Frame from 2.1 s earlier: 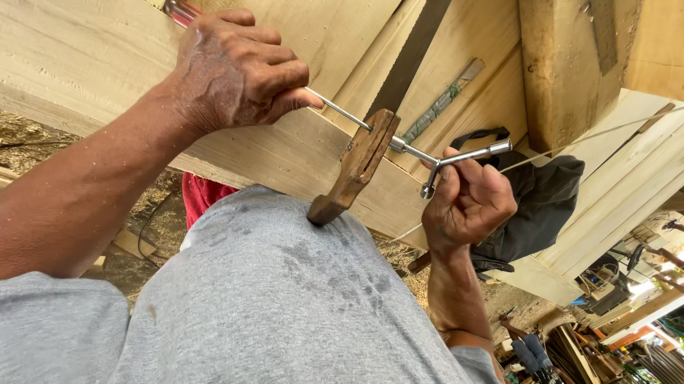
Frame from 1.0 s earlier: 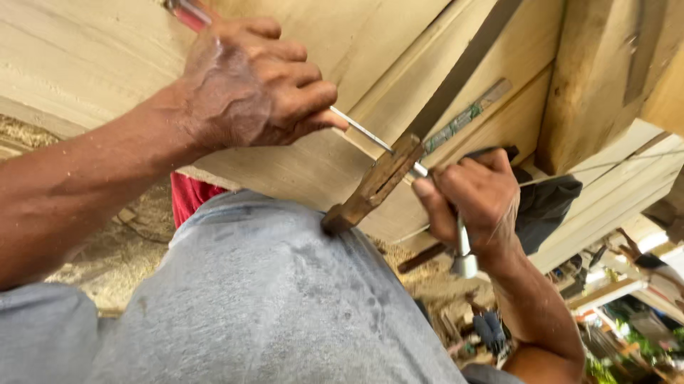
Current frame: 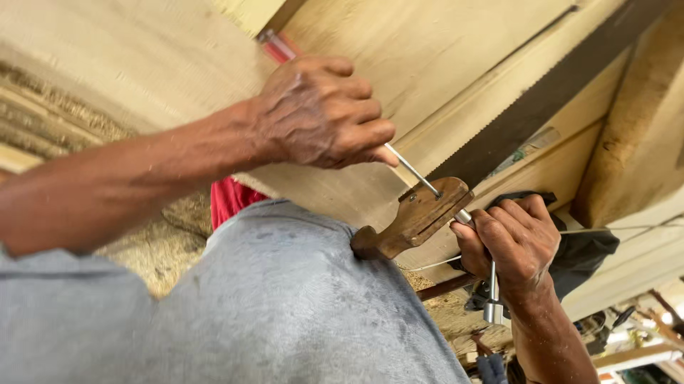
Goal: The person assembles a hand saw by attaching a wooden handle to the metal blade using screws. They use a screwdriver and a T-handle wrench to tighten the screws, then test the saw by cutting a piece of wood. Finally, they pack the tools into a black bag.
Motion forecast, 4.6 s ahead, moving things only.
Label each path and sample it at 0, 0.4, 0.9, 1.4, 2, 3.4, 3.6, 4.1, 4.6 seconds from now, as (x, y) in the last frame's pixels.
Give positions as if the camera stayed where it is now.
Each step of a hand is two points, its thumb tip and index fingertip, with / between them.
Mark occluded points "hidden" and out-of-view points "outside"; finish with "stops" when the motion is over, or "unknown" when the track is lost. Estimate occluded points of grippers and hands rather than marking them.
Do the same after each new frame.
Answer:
red-handled screwdriver: (342, 112) (335, 105) (335, 98) (337, 117) (331, 107) (331, 107) (336, 111) (334, 106) (351, 113)
left hand: (391, 166)/(353, 128) (387, 166)/(347, 132) (392, 157)/(353, 123) (375, 163)/(351, 127) (368, 150)/(341, 122) (376, 151)/(366, 132) (374, 145)/(368, 131) (377, 124)/(371, 118) (387, 153)/(374, 126)
right hand: (454, 211)/(475, 221) (454, 214)/(474, 228) (464, 218)/(461, 246) (495, 236)/(481, 203) (495, 247)/(519, 248) (459, 220)/(469, 222) (459, 226)/(465, 228) (476, 220)/(458, 247) (498, 216)/(463, 218)

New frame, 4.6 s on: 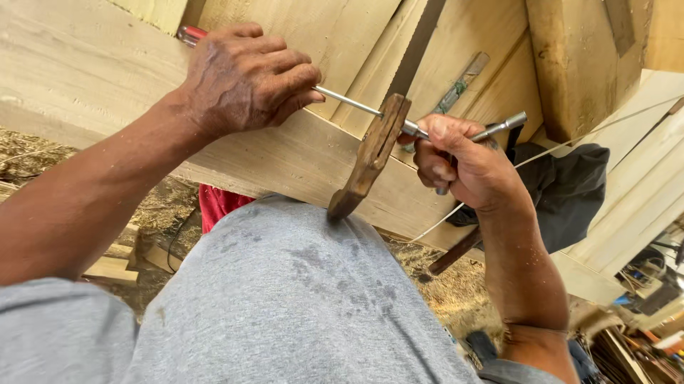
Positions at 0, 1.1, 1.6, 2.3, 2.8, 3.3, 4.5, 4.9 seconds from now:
hand saw with wooden handle: (395, 101) (395, 101) (395, 101) (395, 101) (395, 101) (381, 95) (354, 132) (368, 130)
red-handled screwdriver: (276, 73) (270, 71) (271, 72) (290, 52) (330, 114) (327, 133) (308, 144) (340, 162)
chrome three-way socket wrench: (454, 142) (453, 144) (450, 145) (460, 139) (430, 161) (367, 137) (361, 217) (360, 215)
left hand: (321, 99)/(303, 80) (317, 96)/(302, 79) (319, 94)/(305, 75) (325, 80)/(312, 69) (367, 156)/(351, 121) (356, 156)/(352, 132) (340, 152)/(332, 124) (369, 188)/(357, 139)
right hand: (439, 121)/(414, 140) (417, 124)/(428, 116) (408, 134)/(428, 124) (425, 126)/(418, 143) (411, 140)/(407, 146) (366, 130)/(387, 134) (323, 232)/(352, 198) (348, 216)/(349, 204)

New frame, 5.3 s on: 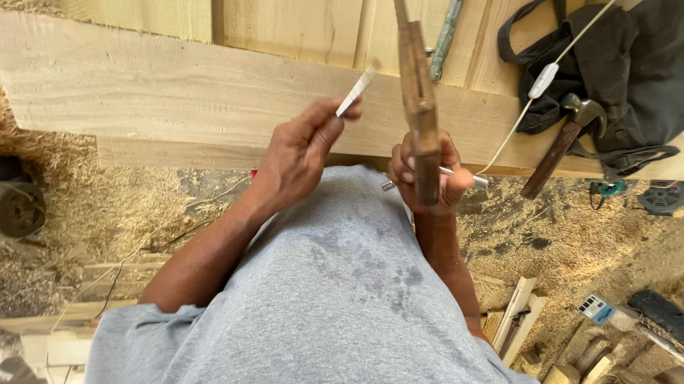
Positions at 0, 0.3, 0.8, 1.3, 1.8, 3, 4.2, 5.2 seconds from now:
hand saw with wooden handle: (414, 59) (426, 48) (454, 40) (449, 36) (426, 56) (400, 49) (350, 47) (350, 47)
red-handled screwdriver: (326, 126) (322, 128) (336, 123) (333, 117) (320, 120) (284, 68) (257, 58) (250, 58)
chrome three-way socket wrench: (430, 173) (431, 175) (438, 164) (436, 163) (431, 171) (380, 163) (418, 115) (411, 106)
left hand: (341, 125)/(355, 102) (347, 127)/(358, 104) (357, 127)/(374, 97) (343, 120)/(371, 88) (344, 123)/(361, 105) (339, 92)/(339, 73) (330, 84)/(329, 73) (323, 90)/(321, 81)
right hand: (465, 179)/(427, 146) (478, 189)/(432, 158) (500, 180)/(455, 155) (494, 176)/(450, 153) (419, 180)/(413, 168) (345, 151)/(346, 145) (390, 122)/(391, 102) (371, 107)/(368, 96)

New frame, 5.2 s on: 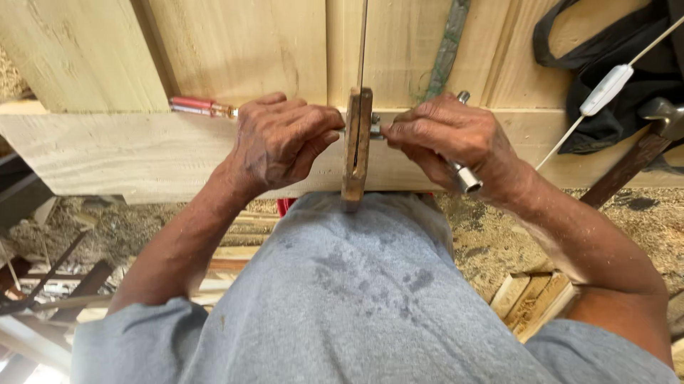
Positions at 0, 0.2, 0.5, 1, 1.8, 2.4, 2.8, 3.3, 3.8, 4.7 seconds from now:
hand saw with wooden handle: (360, 96) (342, 105) (303, 94) (301, 86) (296, 98) (310, 84) (313, 74) (304, 85) (302, 81) (304, 76)
red-handled screwdriver: (254, 114) (241, 123) (209, 140) (201, 139) (209, 141) (187, 120) (190, 103) (178, 109) (186, 117) (187, 115)
chrome three-way socket wrench: (440, 144) (412, 145) (369, 134) (375, 126) (369, 135) (386, 135) (395, 125) (390, 125) (371, 133) (376, 127)
left hand: (337, 137)/(334, 123) (343, 205)/(320, 114) (324, 174)/(288, 129) (316, 168)/(279, 130) (311, 176)/(288, 126) (323, 185)/(293, 109) (322, 179)/(298, 98) (312, 181)/(287, 94) (306, 180)/(284, 100) (305, 178)/(292, 106)
right hand: (393, 145)/(389, 137) (380, 155)/(371, 137) (350, 144)/(339, 127) (363, 136)/(395, 83) (373, 156)/(360, 122) (337, 140)/(354, 114) (356, 127)/(361, 133) (342, 121)/(356, 140) (370, 149)/(390, 108) (363, 124)/(347, 120)

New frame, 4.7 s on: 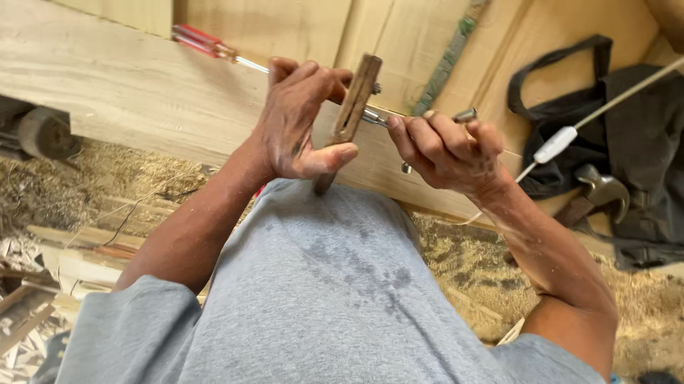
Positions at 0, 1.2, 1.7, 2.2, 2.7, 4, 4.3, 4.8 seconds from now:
red-handled screwdriver: (252, 64) (270, 64) (251, 68) (249, 64) (237, 48) (234, 73) (240, 70) (236, 76)
chrome three-way socket wrench: (417, 130) (435, 143) (425, 140) (415, 128) (405, 130) (408, 139) (409, 145) (405, 147)
left hand: (349, 156)/(346, 89) (354, 175)/(356, 86) (281, 88)/(257, 59) (291, 91)/(273, 73) (259, 64)/(255, 40) (209, 68)/(228, 84) (234, 89)/(197, 71) (245, 85)/(226, 80)
right hand: (403, 126)/(394, 116) (392, 135)/(401, 123) (382, 128)/(395, 113) (381, 122)/(390, 115) (370, 117)/(381, 108) (365, 132)/(381, 122) (369, 132)/(397, 129) (366, 130)/(382, 125)

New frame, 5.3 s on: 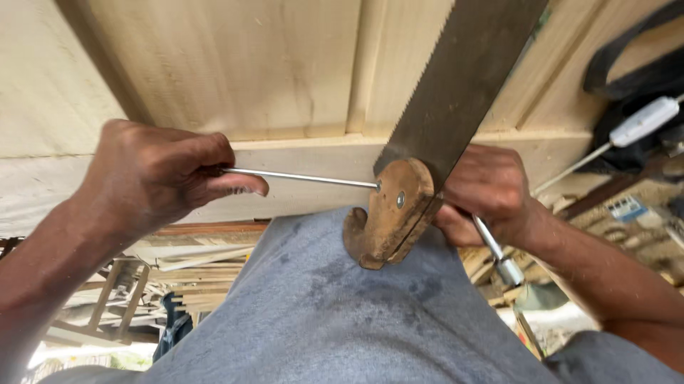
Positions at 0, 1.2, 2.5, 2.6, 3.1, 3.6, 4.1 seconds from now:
red-handled screwdriver: (244, 172) (270, 173) (272, 175) (273, 179) (279, 170) (219, 175) (343, 239)
chrome three-way socket wrench: (476, 217) (507, 193) (548, 177) (548, 180) (565, 163) (600, 170) (597, 143)
left hand: (254, 187)/(219, 176) (266, 183)/(252, 176) (265, 194)/(277, 182) (263, 195)/(273, 179) (262, 193)/(271, 174) (221, 197)/(224, 188) (369, 259)/(375, 238)
right hand: (436, 203)/(449, 200) (472, 145)/(469, 175) (470, 186)/(464, 182) (473, 190)/(471, 190) (476, 182)/(466, 167) (551, 153)/(515, 173) (569, 148)/(589, 124)

